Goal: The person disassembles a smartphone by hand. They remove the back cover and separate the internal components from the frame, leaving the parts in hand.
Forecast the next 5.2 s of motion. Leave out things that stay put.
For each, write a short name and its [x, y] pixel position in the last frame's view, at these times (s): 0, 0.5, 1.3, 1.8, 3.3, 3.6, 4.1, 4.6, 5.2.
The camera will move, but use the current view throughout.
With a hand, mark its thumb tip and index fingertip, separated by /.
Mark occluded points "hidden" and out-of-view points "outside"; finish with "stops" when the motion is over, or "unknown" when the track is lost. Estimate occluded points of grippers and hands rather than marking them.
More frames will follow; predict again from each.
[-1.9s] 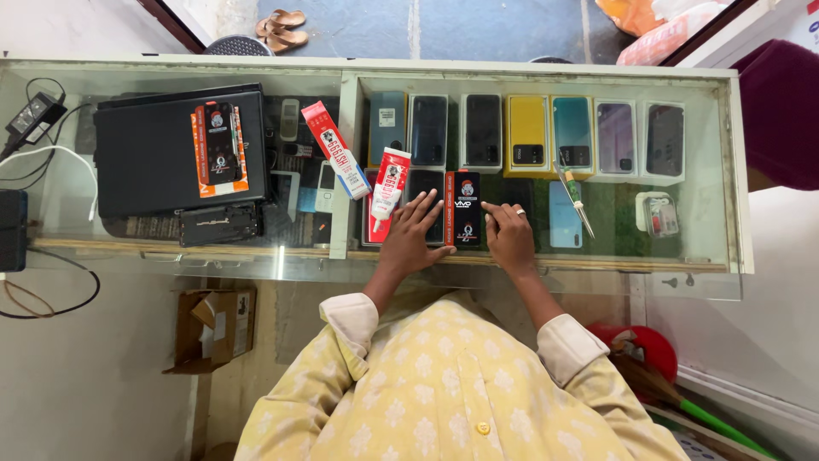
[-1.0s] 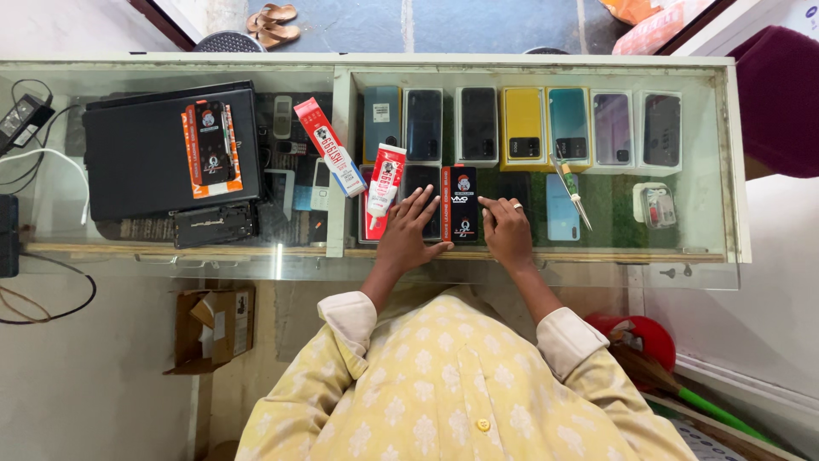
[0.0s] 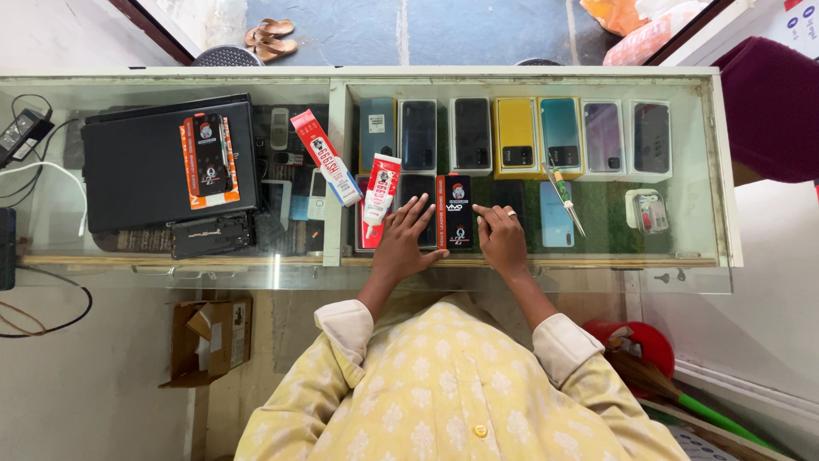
left hand: [450, 252]/[434, 200] [465, 259]/[447, 198] [512, 345]/[494, 279] [527, 411]/[510, 348] [499, 381]/[481, 317] [514, 404]/[498, 340] [520, 431]/[502, 369] [515, 451]/[498, 390] [504, 458]/[488, 398]
right hand: [479, 213]/[473, 201] [505, 213]/[498, 199] [558, 300]/[552, 286] [570, 371]/[564, 356] [546, 341]/[540, 326] [562, 363]/[554, 349] [562, 389]/[555, 376] [556, 411]/[549, 397] [543, 420]/[538, 407]

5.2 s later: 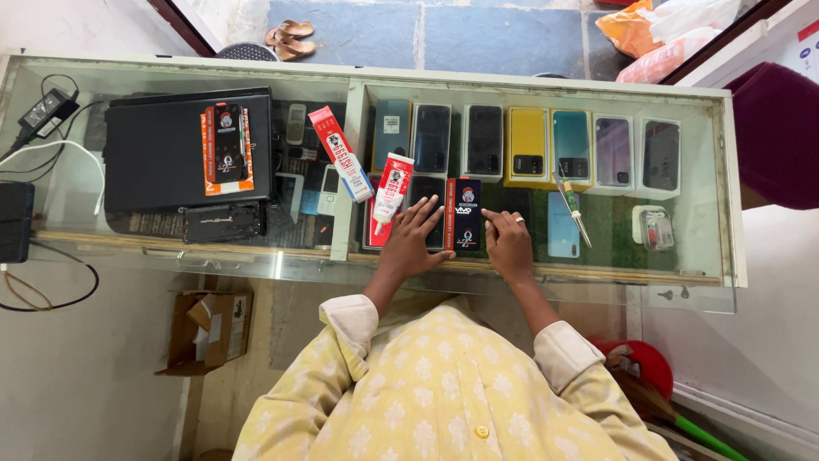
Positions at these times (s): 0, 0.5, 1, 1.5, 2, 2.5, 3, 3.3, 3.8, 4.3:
smartphone with orange-edged screen film: [463, 214] [463, 214] [463, 214] [463, 214] [463, 214] [463, 214] [463, 214] [463, 214] [449, 224] [447, 220]
left hand: [454, 258]/[442, 205] [444, 262]/[433, 214] [442, 249]/[431, 202] [434, 243]/[425, 203] [429, 241]/[420, 201] [445, 254]/[437, 213] [449, 263]/[442, 222] [447, 263]/[441, 222] [438, 257]/[431, 218] [437, 259]/[427, 222]
right hand: [488, 223]/[484, 212] [477, 231]/[473, 219] [459, 237]/[458, 218] [448, 219]/[459, 200] [455, 214]/[454, 201] [476, 225]/[474, 214] [469, 251]/[462, 243] [478, 238]/[477, 216] [446, 258]/[464, 218] [450, 252]/[463, 221]

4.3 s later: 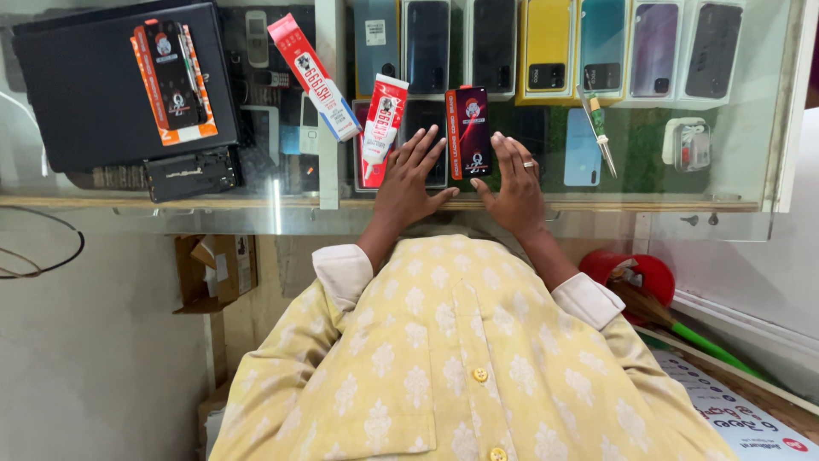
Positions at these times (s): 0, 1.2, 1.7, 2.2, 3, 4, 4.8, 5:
smartphone with orange-edged screen film: [468, 133] [478, 143] [483, 144] [477, 159] [467, 167] [457, 153] [449, 160] [448, 161]
left hand: [457, 192]/[442, 138] [468, 193]/[452, 141] [473, 193]/[455, 142] [468, 203]/[450, 153] [459, 210]/[442, 160] [451, 207]/[431, 153] [446, 216]/[426, 166] [445, 218]/[426, 167]
right hand: [475, 181]/[496, 136] [486, 183]/[504, 145] [492, 182]/[508, 147] [487, 191]/[503, 159] [480, 199]/[494, 169] [471, 197]/[485, 162] [463, 209]/[478, 173] [463, 211]/[477, 176]

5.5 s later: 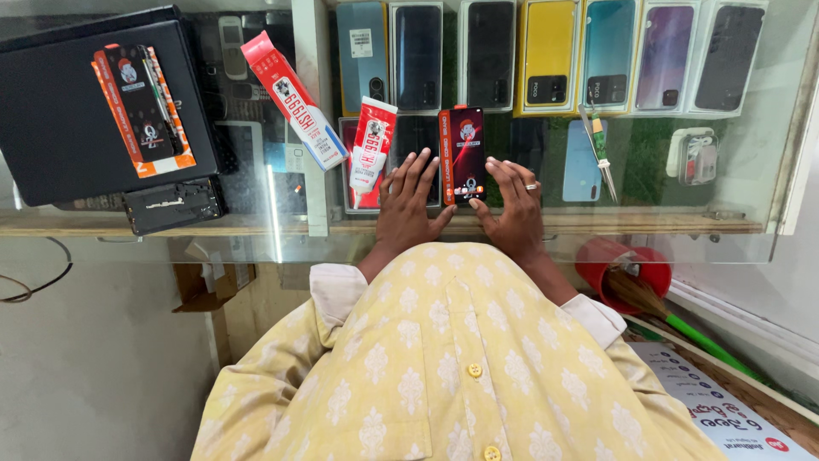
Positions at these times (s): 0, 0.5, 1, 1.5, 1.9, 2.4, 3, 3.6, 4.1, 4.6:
left hand: [455, 208]/[435, 156] [455, 208]/[437, 157] [456, 204]/[436, 153] [456, 197]/[439, 149] [452, 195]/[438, 148] [449, 190]/[434, 147] [447, 192]/[432, 147] [447, 190]/[432, 147] [447, 187]/[434, 143] [442, 177]/[431, 146]
right hand: [473, 200]/[490, 165] [476, 206]/[480, 183] [472, 207]/[476, 182] [470, 179]/[494, 140] [491, 172]/[493, 145] [495, 179]/[480, 164] [491, 180]/[477, 165] [492, 177]/[480, 164] [490, 168]/[487, 142] [487, 163]/[488, 135]

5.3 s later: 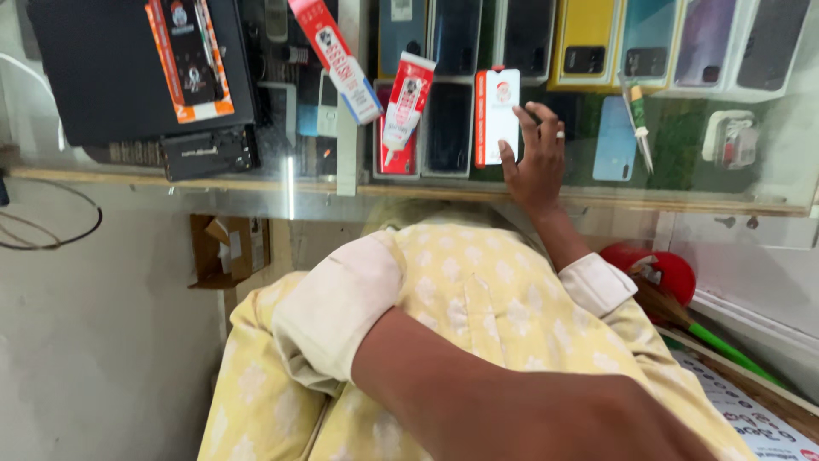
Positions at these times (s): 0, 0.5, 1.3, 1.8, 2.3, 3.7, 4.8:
right hand: [503, 142]/[518, 110] [504, 136]/[520, 107] [522, 139]/[525, 111] [510, 147]/[510, 118] [520, 147]/[520, 120] [522, 155]/[516, 133] [529, 160]/[527, 132]

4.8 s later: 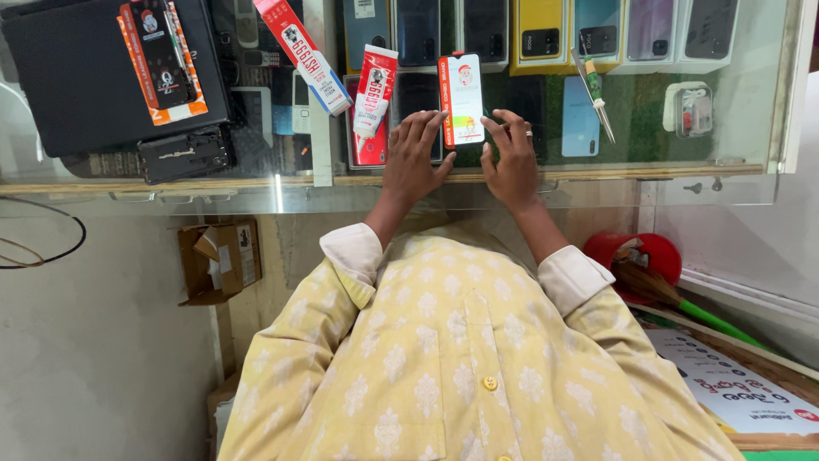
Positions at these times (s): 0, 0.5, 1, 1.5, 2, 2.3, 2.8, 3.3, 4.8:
right hand: [488, 149]/[483, 121] [479, 152]/[473, 123] [488, 147]/[484, 123] [489, 147]/[483, 128] [488, 153]/[480, 138] [493, 147]/[487, 134] [492, 146]/[487, 130] [487, 153]/[479, 141] [490, 154]/[483, 143]

